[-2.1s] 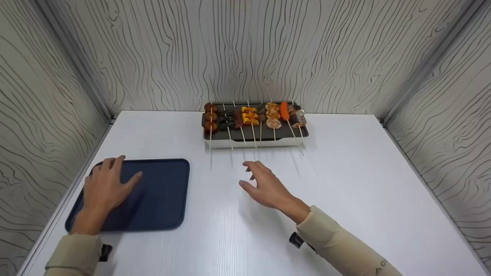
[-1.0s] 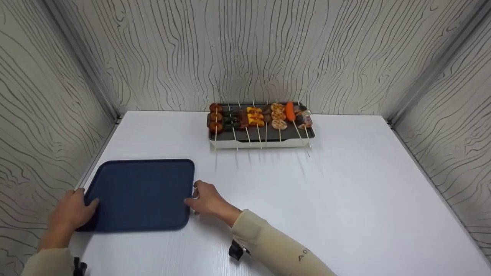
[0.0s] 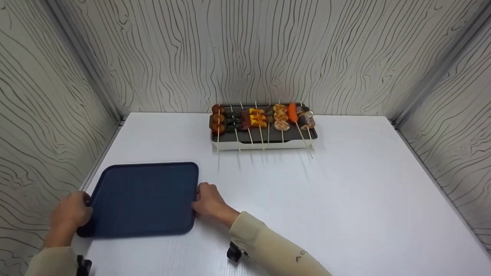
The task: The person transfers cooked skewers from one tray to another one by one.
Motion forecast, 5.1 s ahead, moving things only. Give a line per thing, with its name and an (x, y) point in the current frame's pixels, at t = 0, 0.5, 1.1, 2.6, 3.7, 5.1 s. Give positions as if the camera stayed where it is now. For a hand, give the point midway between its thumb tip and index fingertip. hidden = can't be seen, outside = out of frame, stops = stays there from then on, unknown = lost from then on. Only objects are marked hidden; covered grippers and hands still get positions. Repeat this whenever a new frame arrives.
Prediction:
dark blue tray: (143, 199) (147, 196) (166, 190) (219, 187) (259, 187) (273, 193)
left hand: (94, 210) (96, 208) (113, 203) (171, 200) (211, 201) (230, 207)
right hand: (202, 207) (210, 202) (229, 196) (280, 192) (315, 193) (329, 199)

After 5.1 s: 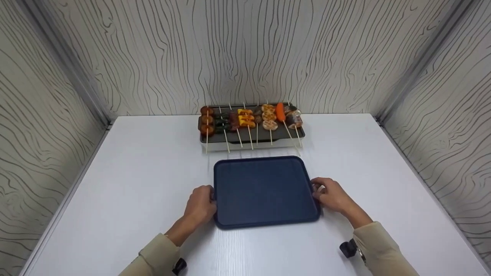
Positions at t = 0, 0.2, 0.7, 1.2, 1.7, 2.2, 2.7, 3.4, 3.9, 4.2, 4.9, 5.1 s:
fish chunk skewer: (293, 117) (293, 117) (293, 117) (293, 117) (293, 117) (293, 117) (293, 117) (293, 117) (298, 116) (300, 116) (312, 112) (315, 114)
left hand: (221, 207) (221, 208) (224, 193) stops
right hand: (318, 195) (318, 196) (316, 195) (316, 195) (316, 193) (319, 158) (305, 143) (304, 142) (308, 143) (310, 143) (323, 144) (326, 147)

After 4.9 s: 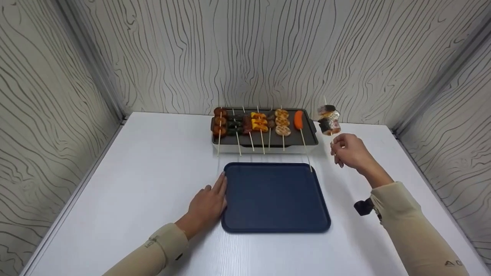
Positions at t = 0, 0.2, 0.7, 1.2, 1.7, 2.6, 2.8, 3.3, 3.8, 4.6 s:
fish chunk skewer: (328, 120) (331, 123) (335, 134) (338, 154) (334, 171) (320, 185) stops
right hand: (338, 153) (340, 157) (344, 170) (349, 191) (346, 209) (334, 221) (333, 222) (331, 225) (336, 220) (356, 168)

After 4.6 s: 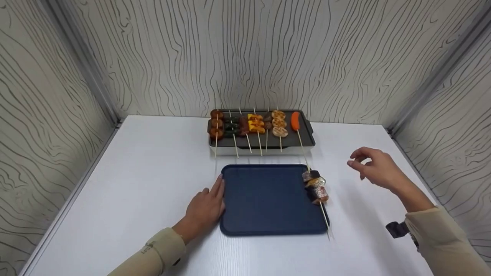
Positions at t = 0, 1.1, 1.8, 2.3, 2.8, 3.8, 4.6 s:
orange sausage skewer: (295, 122) (295, 122) (295, 122) (301, 117) (312, 114) (316, 146) (308, 172)
right hand: (354, 168) (310, 158) (307, 159) (314, 160) (327, 164) (334, 202) (326, 227)

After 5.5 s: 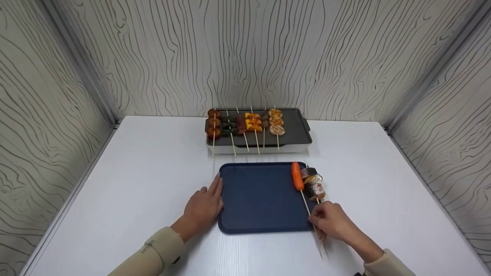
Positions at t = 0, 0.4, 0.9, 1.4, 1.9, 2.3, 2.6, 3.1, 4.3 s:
right hand: (315, 227) (314, 226) (316, 225) (315, 222) (316, 222) (316, 222) (315, 222) (318, 219) (316, 146)

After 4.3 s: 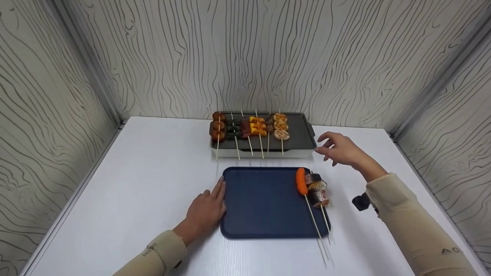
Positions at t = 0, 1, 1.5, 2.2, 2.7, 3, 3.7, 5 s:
lotus root slice skewer: (281, 126) (281, 126) (285, 128) (309, 123) (329, 131) (336, 138) (315, 169) (293, 191)
right hand: (321, 152) (287, 152) (292, 156) (315, 161) (334, 170) (340, 180) (326, 213) (305, 229)

